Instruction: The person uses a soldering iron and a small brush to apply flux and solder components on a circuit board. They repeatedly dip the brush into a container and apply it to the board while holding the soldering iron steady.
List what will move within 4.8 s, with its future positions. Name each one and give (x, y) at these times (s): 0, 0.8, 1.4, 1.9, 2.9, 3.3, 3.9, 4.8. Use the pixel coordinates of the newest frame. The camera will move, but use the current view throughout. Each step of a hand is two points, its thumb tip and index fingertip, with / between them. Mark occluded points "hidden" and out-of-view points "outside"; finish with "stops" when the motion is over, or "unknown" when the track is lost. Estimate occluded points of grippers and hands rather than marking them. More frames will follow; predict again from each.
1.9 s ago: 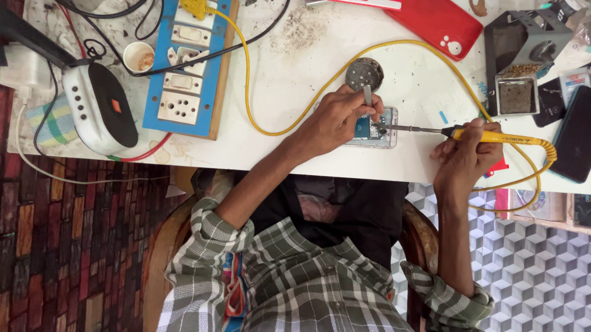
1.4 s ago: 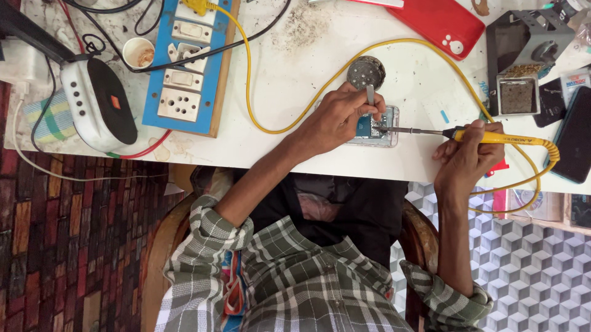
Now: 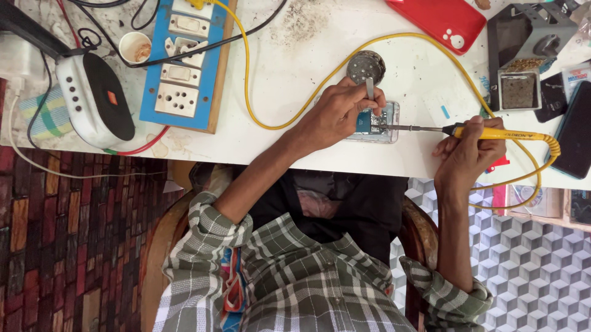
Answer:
right hand: (482, 116)/(470, 130) (483, 117)/(474, 134) (487, 115)/(477, 133) (484, 114)/(475, 131) (489, 120)/(479, 131) (487, 117)/(473, 130) (491, 118)/(480, 128) (494, 118)/(478, 130)

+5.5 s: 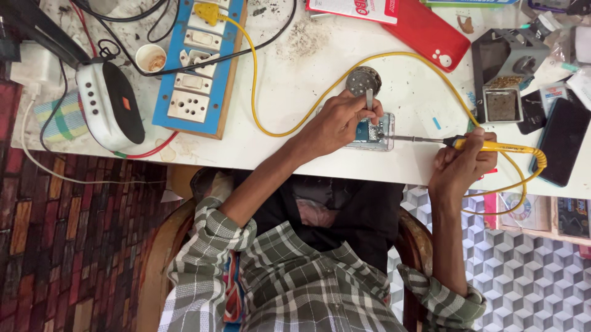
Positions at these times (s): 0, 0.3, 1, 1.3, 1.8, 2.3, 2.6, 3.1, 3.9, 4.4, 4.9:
right hand: (483, 129)/(470, 143) (487, 130)/(472, 137) (480, 124)/(467, 133) (471, 122)/(463, 137) (472, 124)/(461, 141) (472, 129)/(465, 142) (472, 128)/(463, 142) (470, 127)/(463, 138) stops

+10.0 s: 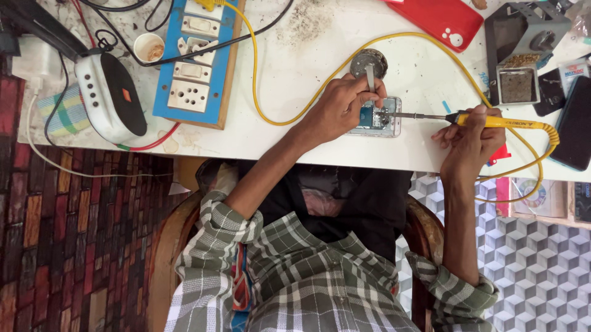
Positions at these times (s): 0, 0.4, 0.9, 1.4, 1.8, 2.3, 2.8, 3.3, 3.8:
yellow soldering iron: (466, 120) (466, 122) (466, 119) (467, 120) (466, 122) (464, 122) (465, 123) (464, 124) (485, 123)
right hand: (485, 106)/(470, 119) (483, 109)/(470, 119) (484, 107)/(469, 118) (485, 107)/(470, 120) (484, 107)/(471, 125) (480, 107)/(468, 124) (480, 108)/(470, 122) (481, 111)/(472, 122) (511, 115)/(484, 126)

